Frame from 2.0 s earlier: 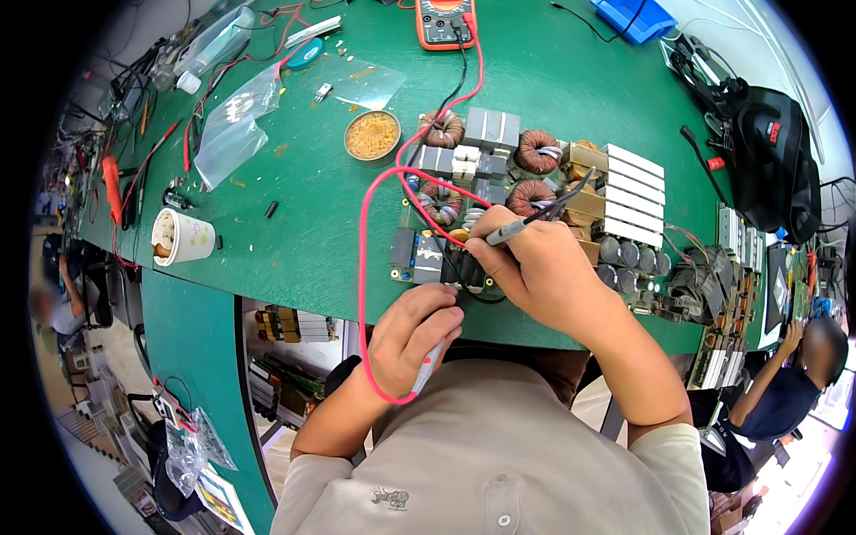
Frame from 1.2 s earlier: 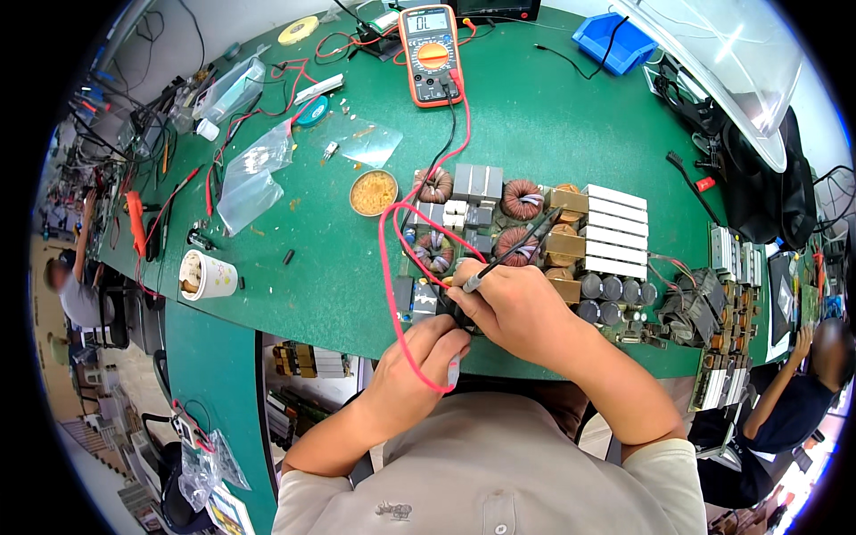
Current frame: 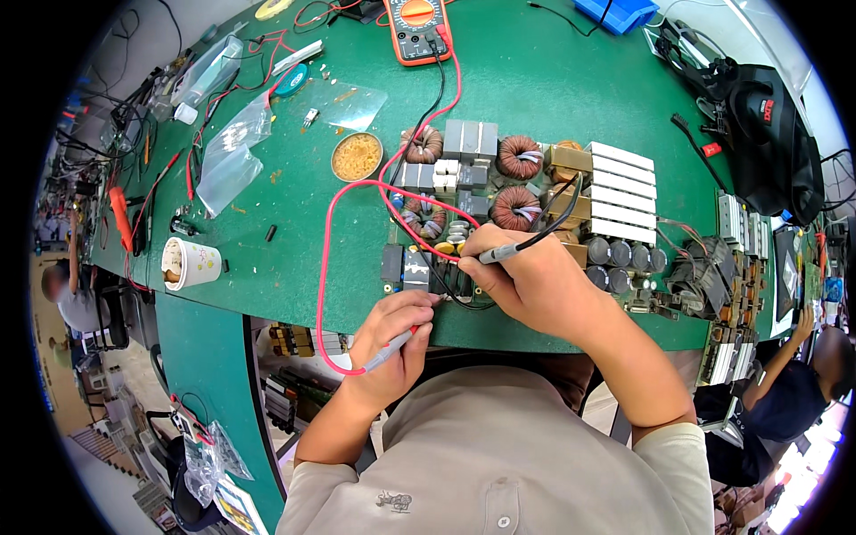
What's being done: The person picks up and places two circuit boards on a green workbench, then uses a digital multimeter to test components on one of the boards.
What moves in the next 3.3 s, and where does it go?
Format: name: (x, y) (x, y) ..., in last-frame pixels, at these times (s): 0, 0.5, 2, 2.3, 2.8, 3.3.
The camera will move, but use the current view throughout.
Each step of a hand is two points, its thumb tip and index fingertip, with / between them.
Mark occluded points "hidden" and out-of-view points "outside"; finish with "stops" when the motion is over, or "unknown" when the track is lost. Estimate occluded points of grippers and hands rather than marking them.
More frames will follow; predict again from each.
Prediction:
red multimeter probe with grey grip: (392, 346) (405, 349) (405, 339) (343, 313) (379, 274) (377, 275)
black multimeter probe with grey grip: (495, 254) (498, 252) (524, 257) (554, 255) (547, 260) (549, 262)
left hand: (428, 322)/(427, 308) (435, 320)/(433, 305) (439, 316)/(435, 305) (389, 304)/(394, 295) (414, 281)/(422, 274) (412, 279)/(416, 273)
right hand: (465, 266)/(479, 255) (465, 267)/(476, 256) (488, 265)/(494, 258) (527, 254)/(512, 258) (513, 266)/(506, 276) (512, 268)/(510, 273)

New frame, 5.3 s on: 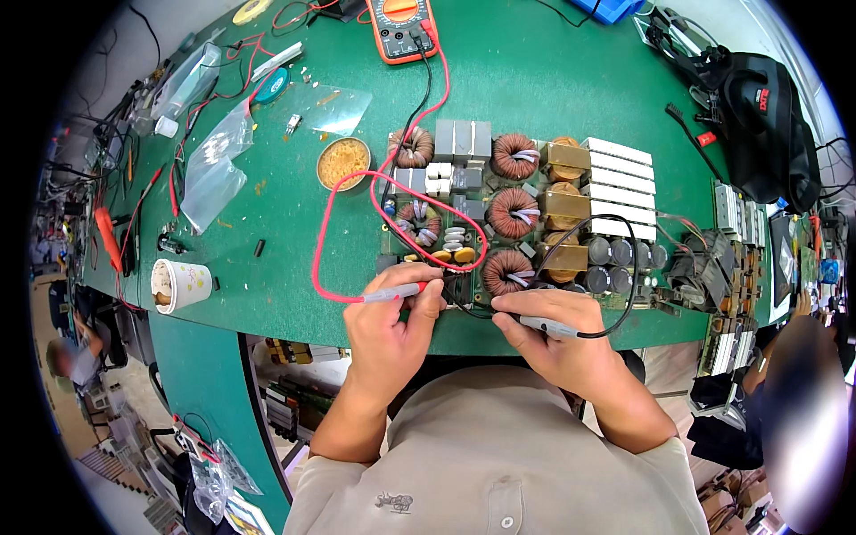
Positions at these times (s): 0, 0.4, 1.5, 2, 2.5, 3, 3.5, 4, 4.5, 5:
red multimeter probe with grey grip: (399, 290) (397, 281) (408, 285) (380, 292) (395, 300) (387, 299) (385, 292) (373, 289) stops
black multimeter probe with grey grip: (538, 324) (534, 314) (546, 318) (557, 302) (555, 311) (543, 323) (539, 320) (544, 314) (535, 325) (531, 325)
left hand: (434, 280)/(434, 273) (435, 276)/(433, 268) (439, 278)/(435, 271) (427, 282)/(426, 273) (437, 287)/(433, 274) (430, 283)/(430, 274) (428, 282)/(428, 272) (417, 278)/(416, 269) stops
right hand: (498, 322)/(504, 305) (498, 316)/(501, 299) (504, 319)/(507, 301) (511, 304)/(515, 290) (507, 314)/(510, 295) (497, 319)/(502, 302) (496, 318)/(500, 300) (495, 311)/(504, 292) (486, 321)/(488, 303) (484, 319)/(487, 301)

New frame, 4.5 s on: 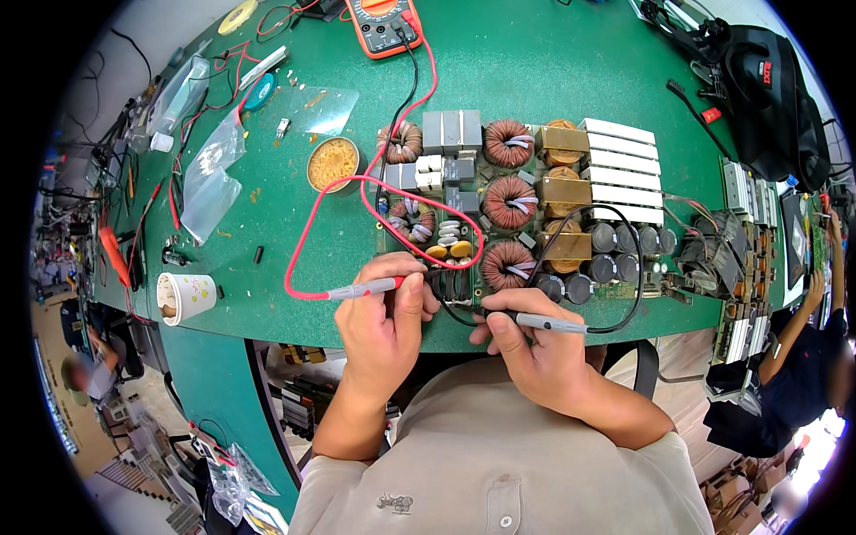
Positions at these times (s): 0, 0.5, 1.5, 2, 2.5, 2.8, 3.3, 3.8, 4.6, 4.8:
red multimeter probe with grey grip: (369, 286) (368, 286) (377, 295) (357, 296) (365, 293) (376, 295) (386, 296) (385, 300) (355, 287) (358, 284)
black multimeter probe with grey grip: (538, 321) (534, 321) (535, 334) (547, 317) (535, 324) (537, 326) (540, 325) (537, 325) (522, 338) (526, 336)
left hand: (414, 275)/(415, 269) (414, 275)/(414, 269) (418, 279)/(418, 271) (405, 282)/(403, 274) (409, 279)/(408, 271) (415, 282)/(414, 273) (423, 282)/(420, 270) (418, 280)/(418, 271) (393, 277)/(393, 268) (401, 273)/(398, 267)
right hand: (487, 319)/(488, 300) (484, 317)/(487, 298) (482, 324)/(486, 309) (493, 312)/(496, 296) (484, 319)/(489, 299) (486, 318)/(488, 302) (489, 315)/(492, 299) (486, 316)/(489, 299) (484, 332)/(471, 303) (487, 327)/(477, 301)

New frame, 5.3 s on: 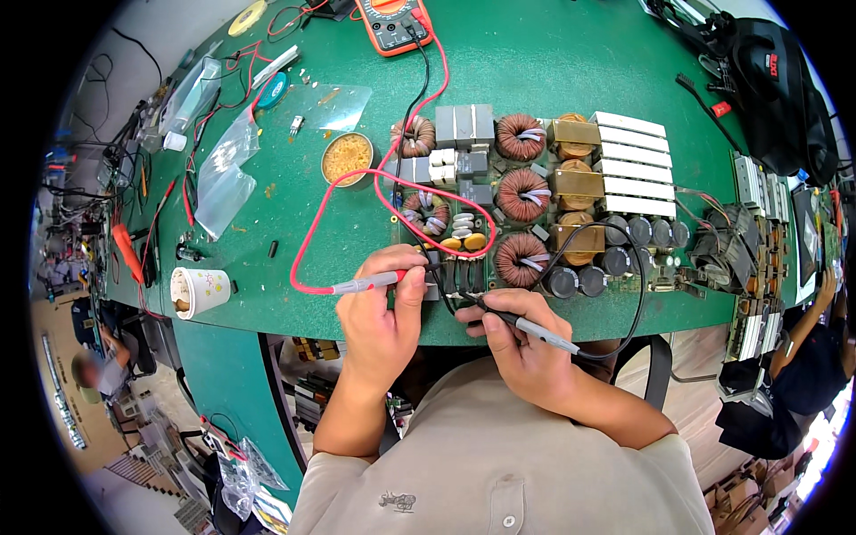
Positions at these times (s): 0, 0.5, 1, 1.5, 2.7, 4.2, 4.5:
red multimeter probe with grey grip: (374, 281) (371, 286) (376, 283) (398, 284) (413, 273) (406, 281) (405, 281)
black multimeter probe with grey grip: (535, 329) (538, 328) (541, 321) (546, 326) (539, 326) (564, 331) (562, 328)
left hand: (413, 266)/(415, 262) (417, 271)/(415, 264) (415, 268)/(416, 262) (435, 273)/(426, 261) (432, 268)/(429, 260) (452, 272)/(445, 261) (450, 271)/(444, 260)
right hand: (485, 319)/(488, 298) (486, 317)/(487, 299) (487, 315)/(489, 295) (496, 317)/(497, 295) (490, 317)/(496, 301) (511, 314)/(517, 300) (508, 314)/(514, 299)

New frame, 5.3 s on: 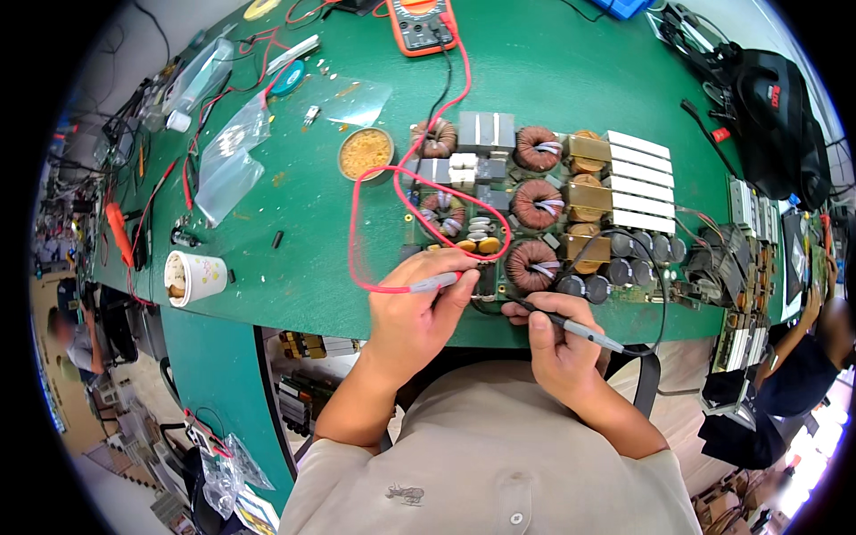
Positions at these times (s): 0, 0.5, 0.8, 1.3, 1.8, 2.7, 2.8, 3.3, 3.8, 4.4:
red multimeter probe with grey grip: (436, 281) (430, 280) (431, 278) (435, 320) (246, 437) (266, 173) (268, 167) (275, 147) (275, 136) hidden
black multimeter probe with grey grip: (578, 329) (572, 325) (569, 322) (585, 343) (326, 470) hidden hidden hidden hidden hidden
left hand: (471, 271)/(467, 261) (468, 274)/(462, 263) (467, 272)/(460, 263) (468, 330)/(479, 317) (322, 417)/(344, 350) (254, 173)/(250, 146) (263, 170)/(258, 139) (287, 170)/(269, 153) (275, 153)/(248, 165) (281, 182)/(267, 169)
right hand: (531, 313)/(535, 299) (522, 313)/(528, 298) (518, 311)/(527, 295) (541, 354)/(539, 353) (489, 399)/(485, 359) (507, 406)/(506, 392) (513, 402)/(512, 387) (524, 381)/(524, 368) (521, 382)/(520, 371) (561, 375)/(566, 364)

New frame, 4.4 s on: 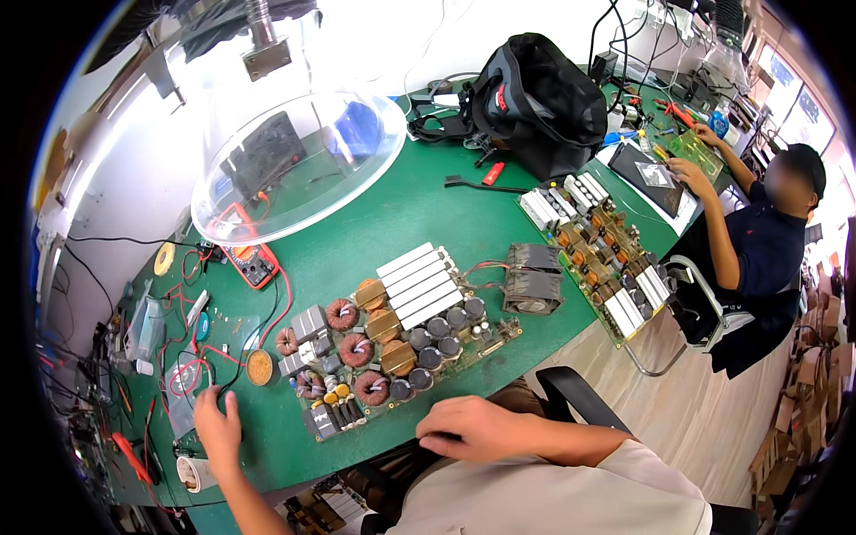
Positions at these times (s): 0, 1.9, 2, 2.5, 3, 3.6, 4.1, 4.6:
left hand: (226, 397)/(216, 391) (278, 456)/(267, 449) (276, 464)/(264, 458) (140, 432)/(134, 431) (141, 410)/(138, 415) (144, 405)/(144, 407) (142, 422)/(141, 424) (137, 418)/(137, 417)
right hand: (428, 444)/(427, 435) (393, 441)/(392, 435) (393, 441)/(393, 433) (393, 436)/(393, 431) (412, 423)/(414, 416) (403, 428)/(412, 420) (408, 422)/(414, 413) (401, 423)/(407, 416)

